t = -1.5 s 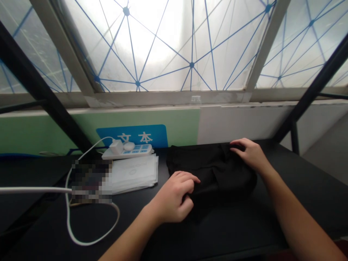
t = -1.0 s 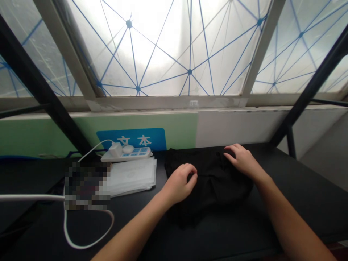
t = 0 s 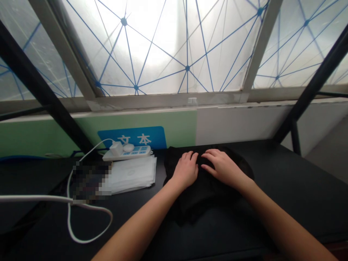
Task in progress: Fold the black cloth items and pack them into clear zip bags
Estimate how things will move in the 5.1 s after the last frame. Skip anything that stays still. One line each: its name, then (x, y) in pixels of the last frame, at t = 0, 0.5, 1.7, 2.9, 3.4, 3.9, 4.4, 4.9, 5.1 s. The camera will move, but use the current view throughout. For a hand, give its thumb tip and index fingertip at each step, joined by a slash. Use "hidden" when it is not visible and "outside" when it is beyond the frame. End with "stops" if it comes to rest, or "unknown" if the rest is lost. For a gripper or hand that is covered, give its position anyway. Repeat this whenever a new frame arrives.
black cloth garment: (204, 180) (201, 181) (197, 183) (208, 186) (197, 174) (202, 180) (197, 180) (193, 181) (192, 165)
left hand: (195, 163)/(196, 154) (192, 166)/(188, 157) (197, 174)/(194, 161) (187, 204)/(189, 207) (173, 161)/(177, 156) (205, 191)/(198, 167) (181, 188)/(192, 170) (175, 176)/(182, 176) (174, 158)/(172, 153)
right hand: (203, 165)/(202, 157) (202, 168)/(202, 157) (199, 178)/(196, 167) (236, 192)/(230, 190) (207, 158)/(207, 160) (200, 178)/(193, 162) (203, 176)/(197, 160) (209, 181)/(196, 173) (213, 167)/(206, 162)

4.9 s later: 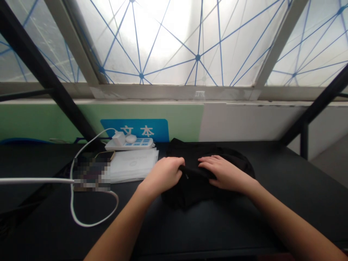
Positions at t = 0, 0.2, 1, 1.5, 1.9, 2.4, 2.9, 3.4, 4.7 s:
black cloth garment: (195, 176) (196, 161) (216, 186) (217, 188) (206, 177) (207, 169) (208, 179) (195, 169) (194, 173)
left hand: (177, 171)/(184, 171) (178, 152)/(176, 147) (216, 211)/(218, 187) (207, 195)/(211, 186) (205, 184)/(207, 172) (201, 173)/(194, 159) (202, 182)/(199, 161) (190, 167)/(182, 150) (190, 173)/(188, 158)
right hand: (211, 178)/(198, 169) (217, 164)/(209, 158) (209, 170)/(209, 164) (221, 170)/(211, 164) (221, 179)/(210, 164) (215, 180)/(206, 168) (224, 192)/(213, 184) (200, 174)/(197, 167) (198, 177)/(197, 167)

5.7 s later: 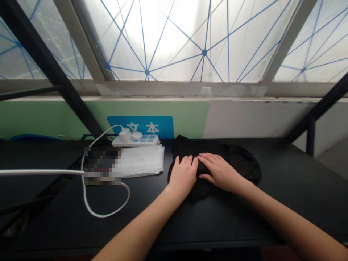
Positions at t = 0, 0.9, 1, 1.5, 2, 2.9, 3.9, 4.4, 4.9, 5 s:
black cloth garment: (201, 169) (205, 166) (206, 165) (209, 166) (201, 172) (213, 161) (199, 171) (203, 170) (210, 161) (210, 161)
clear zip bag: (140, 160) (140, 160) (140, 160) (140, 160) (142, 161) (178, 148) (188, 147) (188, 148) (204, 137) (204, 137)
left hand: (195, 174)/(197, 160) (194, 165)/(199, 161) (194, 165)/(198, 158) (203, 169)/(204, 162) (148, 166)/(153, 158) (182, 156)/(182, 161) (194, 161)/(199, 161) (195, 160)/(202, 158) (195, 157)/(196, 155) (200, 157)/(203, 157)
right hand: (200, 176)/(196, 159) (205, 172)/(207, 157) (204, 185)/(209, 153) (206, 171)/(206, 153) (218, 173)/(196, 163) (224, 163)/(212, 151) (209, 171)/(197, 166) (215, 170)/(198, 163) (218, 161)/(210, 151) (213, 162)/(209, 150)

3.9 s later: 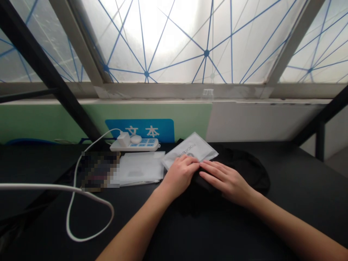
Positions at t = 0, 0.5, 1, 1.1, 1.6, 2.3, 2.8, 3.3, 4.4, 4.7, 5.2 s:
black cloth garment: (202, 180) (207, 179) (214, 169) (214, 169) (209, 167) (206, 164) (205, 168) (208, 172) (209, 173) (208, 169) (205, 165)
clear zip bag: (190, 152) (190, 154) (207, 142) (207, 143) (196, 151) (190, 154) (190, 154) (191, 156) (191, 158) (191, 156) (195, 152)
left hand: (196, 168)/(202, 168) (198, 168)/(205, 165) (198, 163)/(199, 162) (204, 164)/(207, 164) (200, 166)/(203, 172) (193, 167)/(194, 175) (194, 180)/(207, 164) (201, 180)/(205, 169) (204, 180)/(208, 169) (203, 173)/(204, 169) (201, 167)/(202, 160)
right hand: (213, 180)/(200, 174) (220, 179)/(201, 171) (223, 169)/(214, 158) (218, 170)/(213, 157) (209, 168)/(207, 159) (207, 176)/(205, 152) (206, 173)/(205, 161) (215, 179)/(205, 164) (215, 165)/(213, 166) stops

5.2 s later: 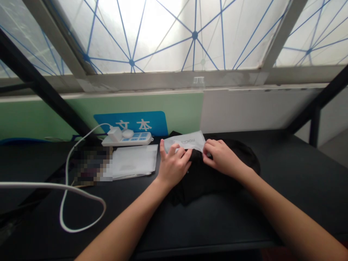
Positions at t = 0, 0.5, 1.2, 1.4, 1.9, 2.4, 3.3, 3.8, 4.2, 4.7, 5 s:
black cloth garment: (195, 157) (190, 152) (190, 153) (190, 151) (188, 154) (185, 160) (182, 163) (181, 164) (182, 161) (186, 155) (188, 156)
clear zip bag: (185, 144) (184, 141) (180, 143) (182, 143) (182, 149) (184, 150) (176, 154) (178, 155) (181, 154) (185, 155) (166, 157)
left hand: (190, 158)/(192, 151) (184, 156)/(186, 147) (184, 156)/(187, 148) (184, 154)/(185, 145) (184, 156)/(185, 149) (183, 167)/(184, 155) (168, 168)/(169, 171) (161, 168)/(175, 162) (175, 169)/(177, 155) (176, 156)/(173, 152) (206, 154)/(208, 155)
right hand: (204, 155)/(206, 157) (204, 151)/(197, 148) (201, 150)/(197, 149) (200, 151)/(200, 156) (200, 156)/(198, 160) (195, 166)/(201, 165) (178, 159)/(180, 162) (201, 162)/(199, 155) (203, 159)/(201, 161) (207, 152)/(208, 154) (209, 153)/(211, 156)

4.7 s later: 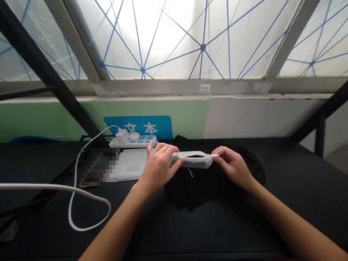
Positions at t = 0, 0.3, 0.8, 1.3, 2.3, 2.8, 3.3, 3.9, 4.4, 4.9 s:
black cloth garment: (193, 159) (195, 160) (199, 162) (197, 170) (197, 171) (185, 169) (184, 172) (182, 165) (142, 144) (146, 148)
clear zip bag: (192, 159) (173, 160) (199, 159) (197, 169) (196, 170) (185, 168) (185, 171) (182, 163) (142, 143) (147, 147)
left hand: (183, 160)/(181, 155) (213, 159)/(215, 160) (173, 151)/(177, 153) (190, 159)/(192, 150) (204, 184)/(199, 159) (171, 153)/(170, 147) (171, 166)/(169, 158) (169, 168)/(170, 157) (155, 167)/(151, 151) (159, 167)/(156, 154)
right hand: (213, 157)/(214, 159) (215, 158)/(217, 162) (228, 145)/(227, 150) (213, 153)/(215, 149) (198, 179)/(199, 160) (182, 183)/(183, 157) (189, 185)/(185, 158) (191, 172)/(187, 154) (149, 148)/(147, 136) (201, 172)/(197, 166)

